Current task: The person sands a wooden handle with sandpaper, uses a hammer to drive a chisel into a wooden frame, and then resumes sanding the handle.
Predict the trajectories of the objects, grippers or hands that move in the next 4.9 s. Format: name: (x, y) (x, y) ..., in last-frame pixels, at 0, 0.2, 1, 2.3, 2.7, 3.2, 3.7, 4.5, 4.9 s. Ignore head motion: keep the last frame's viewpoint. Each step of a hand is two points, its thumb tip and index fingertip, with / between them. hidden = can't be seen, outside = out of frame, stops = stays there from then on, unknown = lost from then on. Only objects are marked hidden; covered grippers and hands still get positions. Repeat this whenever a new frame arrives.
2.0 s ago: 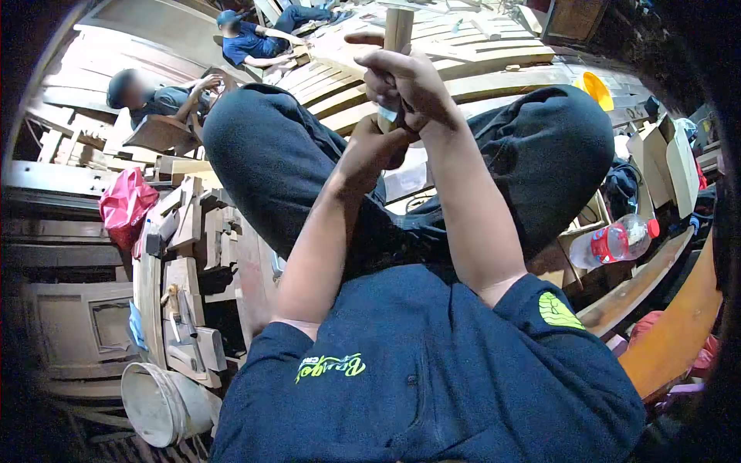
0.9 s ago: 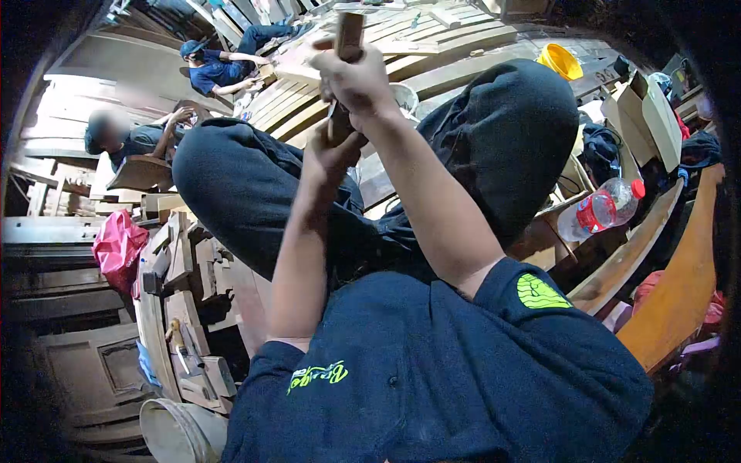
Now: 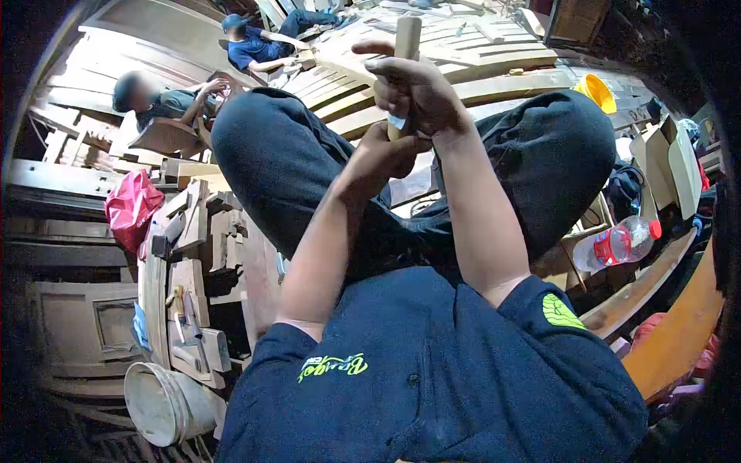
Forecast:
wooden handle: (402, 81) (425, 79) (411, 83) (400, 88) (402, 81) (406, 82) (410, 106) (414, 109) (409, 104)
piece of sandpaper: (398, 109) (410, 93) (400, 100) (391, 100) (395, 98) (395, 97) (418, 87) (419, 90) (417, 83)
left hand: (420, 137)/(418, 141) (426, 136)/(410, 113) (428, 137)/(408, 112) (416, 127)/(405, 123) (412, 127)/(398, 128) (417, 126)/(404, 116) (411, 146)/(393, 143) (432, 164)/(414, 163) (413, 150)/(395, 128)
right hand: (373, 61)/(358, 49) (396, 46)/(396, 39) (388, 51)/(389, 38) (376, 57)/(378, 55) (378, 55)/(372, 48) (384, 51)/(382, 44) (408, 39)/(404, 27) (408, 40)/(401, 24) (410, 37)/(419, 27)

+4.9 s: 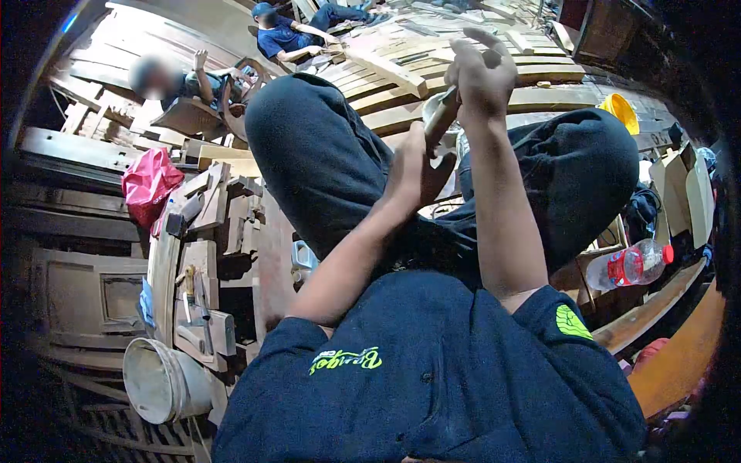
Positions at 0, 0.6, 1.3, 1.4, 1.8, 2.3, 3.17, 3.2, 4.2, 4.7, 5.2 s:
wooden handle: (447, 106) (446, 110) (439, 115) (439, 120) (441, 111) (440, 115) (437, 122) (439, 121) (435, 111) (425, 105) (413, 99)
piece of sandpaper: (457, 87) (455, 91) (446, 97) (445, 98) (449, 92) (448, 84) (443, 89) (445, 88) (452, 74) (467, 80) (449, 75)
left hand: (445, 152)/(430, 128) (447, 153)/(429, 137) (448, 159)/(427, 158) (452, 170)/(434, 173) (445, 154)/(427, 150) (444, 175)/(433, 171) (446, 168)/(432, 167) (446, 168)/(430, 163) (442, 148)/(428, 132) (437, 147)/(421, 144) (431, 139)/(421, 138)
right hand: (455, 40)/(463, 32) (448, 46)/(450, 33) (441, 49)/(442, 38) (440, 51)/(429, 37) (446, 42)/(450, 35) (432, 45)/(429, 38) (428, 44)/(421, 33) (433, 42)/(428, 34) (458, 33)/(463, 38) (504, 55)/(493, 67) (489, 50)/(474, 42)

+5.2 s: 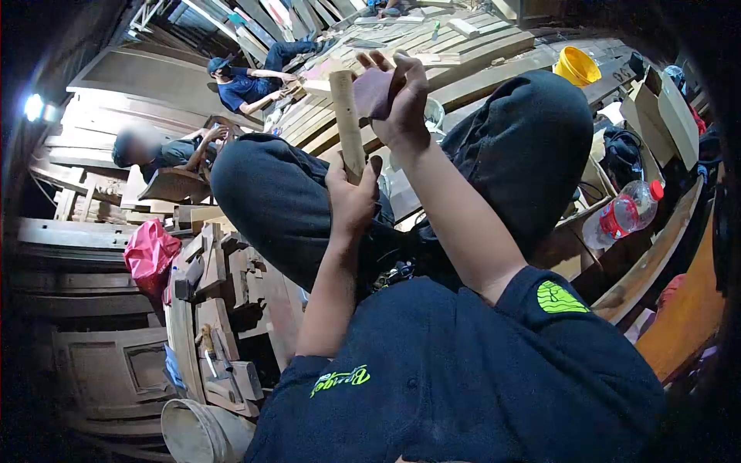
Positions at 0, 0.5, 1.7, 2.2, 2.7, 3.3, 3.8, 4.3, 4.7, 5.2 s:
wooden handle: (348, 127) (356, 126) (349, 131) (363, 137) (356, 136) (354, 134) (355, 138) (364, 131) stops
piece of sandpaper: (373, 94) (373, 100) (346, 131) (362, 121) (351, 118) (349, 121) (351, 122) (355, 113) stops
left hand: (376, 159)/(368, 161) (382, 164)/(369, 151) (381, 169)/(366, 155) (390, 171)/(380, 179) (379, 163)/(370, 164) (382, 173)/(367, 169) (372, 170)/(360, 159) (386, 162)/(374, 162) (391, 168)/(373, 163) (394, 172)/(384, 170)
right hand: (402, 55)/(388, 52) (376, 61)/(377, 44) (311, 104)/(319, 110) (329, 87)/(343, 100) (328, 93)/(326, 85) (318, 90)/(316, 81) (327, 93)/(332, 86) (332, 84)/(336, 83) (328, 81)/(338, 85) (330, 88)/(336, 94)

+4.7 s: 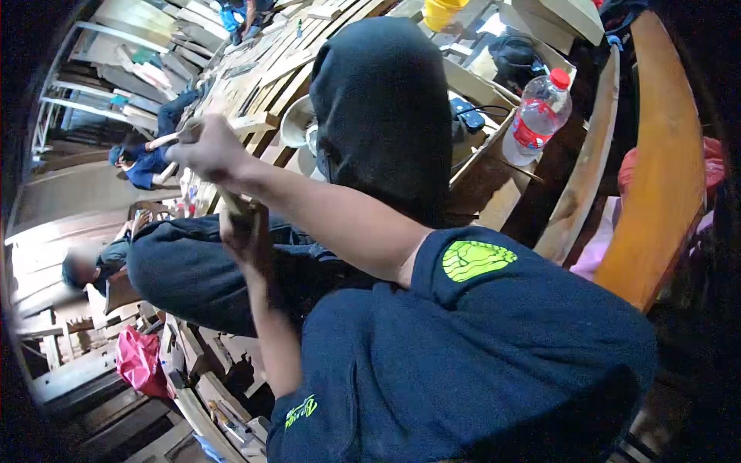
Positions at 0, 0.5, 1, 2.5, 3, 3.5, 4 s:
wooden handle: (221, 182) (221, 186) (217, 186) hidden (171, 63) (153, 82) hidden

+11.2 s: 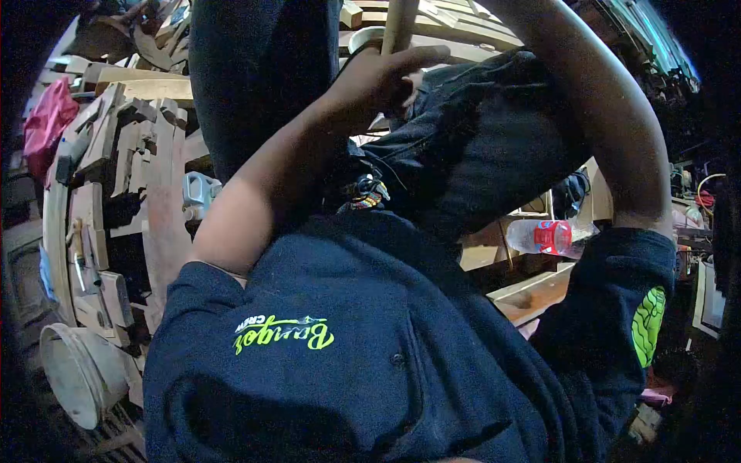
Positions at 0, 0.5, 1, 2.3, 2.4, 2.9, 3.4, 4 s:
wooden handle: hidden outside (112, 69) (200, 163) (197, 156) (198, 152) (199, 153) (199, 160)
piece of sandpaper: hidden hidden hidden (193, 111) (198, 101) (200, 98) (199, 97) (191, 106)

